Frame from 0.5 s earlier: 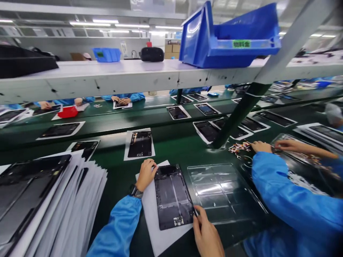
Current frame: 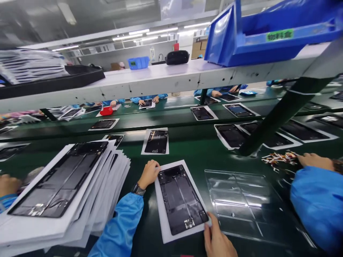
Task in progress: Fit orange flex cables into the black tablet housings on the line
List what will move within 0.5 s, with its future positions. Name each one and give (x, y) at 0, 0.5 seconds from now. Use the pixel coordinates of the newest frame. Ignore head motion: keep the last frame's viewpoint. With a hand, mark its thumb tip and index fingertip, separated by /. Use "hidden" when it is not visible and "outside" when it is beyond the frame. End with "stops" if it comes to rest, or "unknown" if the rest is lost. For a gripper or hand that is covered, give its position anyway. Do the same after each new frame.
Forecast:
left hand: (159, 168)/(160, 168) (171, 163)/(168, 165)
right hand: (208, 224)/(207, 214) (216, 230)/(213, 229)

